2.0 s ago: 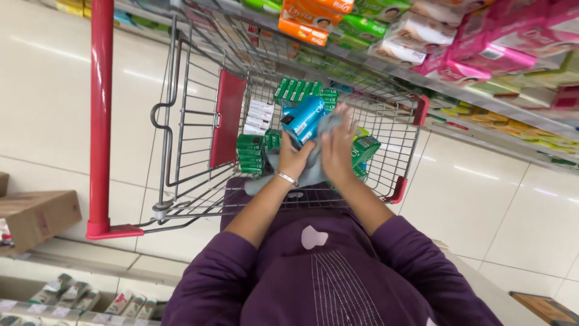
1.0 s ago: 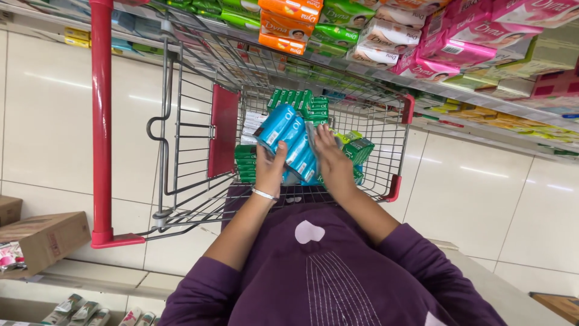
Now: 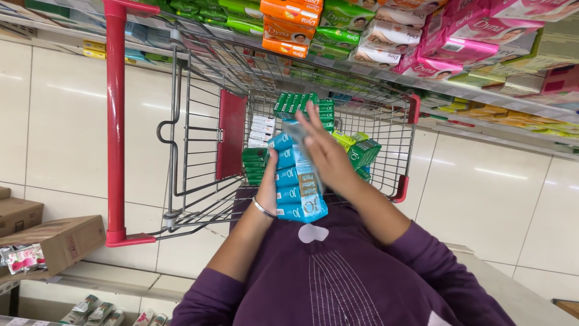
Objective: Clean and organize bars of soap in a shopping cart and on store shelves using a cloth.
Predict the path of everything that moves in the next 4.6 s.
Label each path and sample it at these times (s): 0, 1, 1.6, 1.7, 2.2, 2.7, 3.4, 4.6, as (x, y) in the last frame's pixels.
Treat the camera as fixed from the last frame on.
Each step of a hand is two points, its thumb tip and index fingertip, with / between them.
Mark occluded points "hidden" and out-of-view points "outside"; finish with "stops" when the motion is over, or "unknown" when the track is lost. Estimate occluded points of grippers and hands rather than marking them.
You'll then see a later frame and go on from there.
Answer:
blue soap multipack: (296, 178) (279, 170) (298, 194) (298, 193) (297, 192) (271, 166) (285, 159) (353, 100)
grey cloth: (301, 145) (299, 161) (295, 163) (309, 155) (303, 155) (299, 175) (308, 147) (332, 140)
left hand: (270, 150)/(302, 149) (258, 153)/(286, 144) (302, 184)/(303, 160) (298, 191)/(297, 152) (287, 183)/(302, 168) (245, 156)/(269, 141) (260, 153)/(284, 149) (323, 96)/(338, 89)
right hand: (307, 139)/(298, 113) (305, 192)/(288, 183) (313, 161)/(296, 158) (312, 174)/(295, 173) (317, 152)/(308, 145) (306, 171)/(301, 157) (330, 178)/(310, 167) (356, 154)/(371, 114)

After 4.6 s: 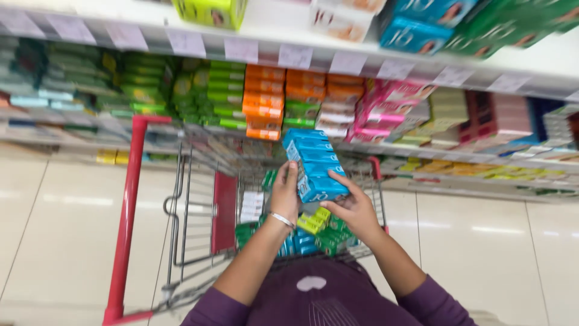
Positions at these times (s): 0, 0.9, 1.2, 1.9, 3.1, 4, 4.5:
blue soap multipack: (314, 165) (472, 14) outside outside hidden hidden hidden
grey cloth: (308, 208) (308, 208) (308, 208) (308, 208) (308, 208) (308, 208) (297, 193)
green soap multipack: (260, 211) (260, 211) (260, 211) (260, 211) (260, 211) (270, 218) (281, 222)
left hand: (291, 165)/(303, 159) (441, 67)/outside (455, 28)/outside outside (297, 195)/(290, 181) (295, 219)/(296, 206) (298, 215)/(298, 205)
right hand: (324, 206)/(329, 173) (447, 75)/(496, 21) (453, 39)/outside outside (299, 190)/(292, 177) (299, 216)/(294, 204) (321, 202)/(316, 192)

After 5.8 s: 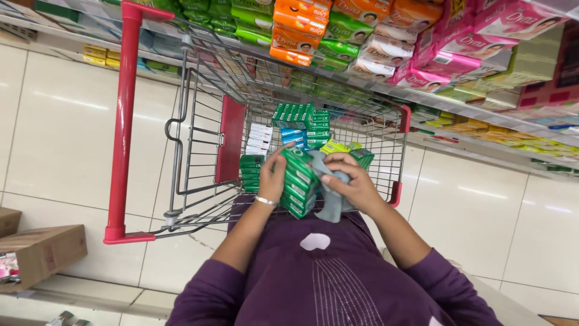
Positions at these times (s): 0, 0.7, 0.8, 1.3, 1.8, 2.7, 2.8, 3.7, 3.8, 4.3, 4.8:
grey cloth: (329, 186) (316, 167) (308, 151) (320, 164) (318, 166) (323, 141) (343, 180) (310, 141) (319, 163) (329, 169) (350, 142)
green soap multipack: (299, 183) (303, 189) (303, 182) (298, 180) (282, 170) (305, 198) (305, 195) (288, 186) (280, 181) (272, 158) (296, 163)
left hand: (288, 158)/(294, 146) (275, 151)/(308, 154) (273, 151)/(304, 151) (276, 146)/(305, 149) (249, 140)/(285, 135) (307, 187)/(315, 177) (303, 183)/(311, 166) (262, 157)/(284, 153) (250, 153)/(275, 151) (241, 153)/(261, 143) (297, 174)/(273, 155)
right hand: (324, 180)/(322, 172) (303, 176)/(301, 163) (302, 159)/(302, 148) (310, 156)/(310, 148) (301, 185)/(299, 173) (318, 164)/(314, 158) (319, 159)/(314, 157) (291, 153)/(288, 144) (292, 162)/(289, 151) (314, 163)/(317, 153) (319, 159)/(301, 155)

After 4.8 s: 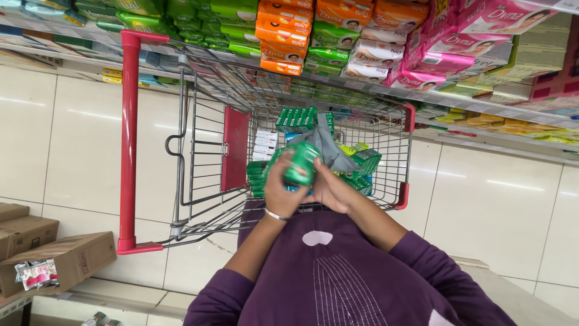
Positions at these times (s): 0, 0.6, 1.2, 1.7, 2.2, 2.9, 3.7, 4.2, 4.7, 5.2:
green soap multipack: (297, 164) (318, 156) (315, 160) (336, 134) (556, 66) outside outside outside outside outside
left hand: (298, 175)/(272, 158) (318, 191)/(307, 155) (312, 179)/(301, 148) (336, 173)/(324, 135) (491, 157)/(519, 104) outside outside outside outside outside
right hand: (318, 159)/(302, 155) (315, 174)/(323, 143) (323, 181)/(322, 147) (342, 162)/(349, 135) (488, 144)/(550, 106) outside outside outside outside unknown

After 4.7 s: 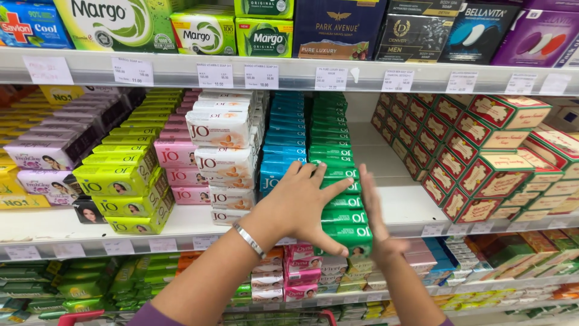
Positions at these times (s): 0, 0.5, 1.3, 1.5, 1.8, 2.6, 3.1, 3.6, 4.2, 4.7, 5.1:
green soap multipack: (344, 216) (337, 208) (324, 188) (326, 186) (333, 194) (346, 223) (390, 197) (341, 153) (336, 146) (335, 138) (321, 147)
left hand: (342, 260)/(349, 178) (336, 253)/(341, 175) (336, 204)/(338, 188) (339, 197)/(338, 182) (330, 212)/(338, 179) (346, 219)/(341, 177) (328, 179)/(332, 157) (337, 178)/(313, 137) (331, 166)/(309, 130) (332, 168)/(304, 127) (313, 211)/(303, 179)
right hand: (359, 242)/(359, 176) (361, 99)/(357, 104) (332, 98)/(322, 101) (326, 103)/(317, 106) (330, 107)/(319, 114) (340, 258)/(361, 233) (386, 233)/(431, 204) (341, 178)/(356, 143) (338, 166)/(353, 130) (339, 162)/(365, 125) (329, 197)/(334, 174)

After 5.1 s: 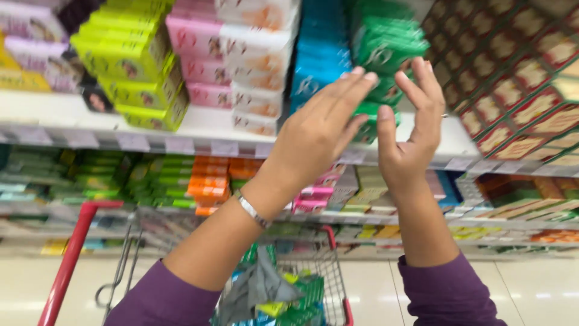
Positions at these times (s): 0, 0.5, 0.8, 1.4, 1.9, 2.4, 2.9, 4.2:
grey cloth: (256, 288) (256, 288) (256, 288) (256, 288) (256, 288) (248, 276) (222, 284) (189, 286)
green soap multipack: hidden (188, 323) (188, 323) outside (234, 313) (226, 307) (228, 302) outside
left hand: (362, 121)/(362, 75) (231, 242)/(222, 223) (215, 285)/(206, 268) (229, 315)/(230, 301) (226, 294)/(223, 289) (213, 300)/(227, 300) (223, 297)/(229, 298) (186, 313)/(211, 310)
right hand: (381, 108)/(397, 79) (243, 230)/(240, 215) (221, 280)/(217, 270) outside/(238, 303) (232, 300)/(235, 305) (272, 287)/(278, 268) outside/(223, 322) (204, 313)/(198, 292)

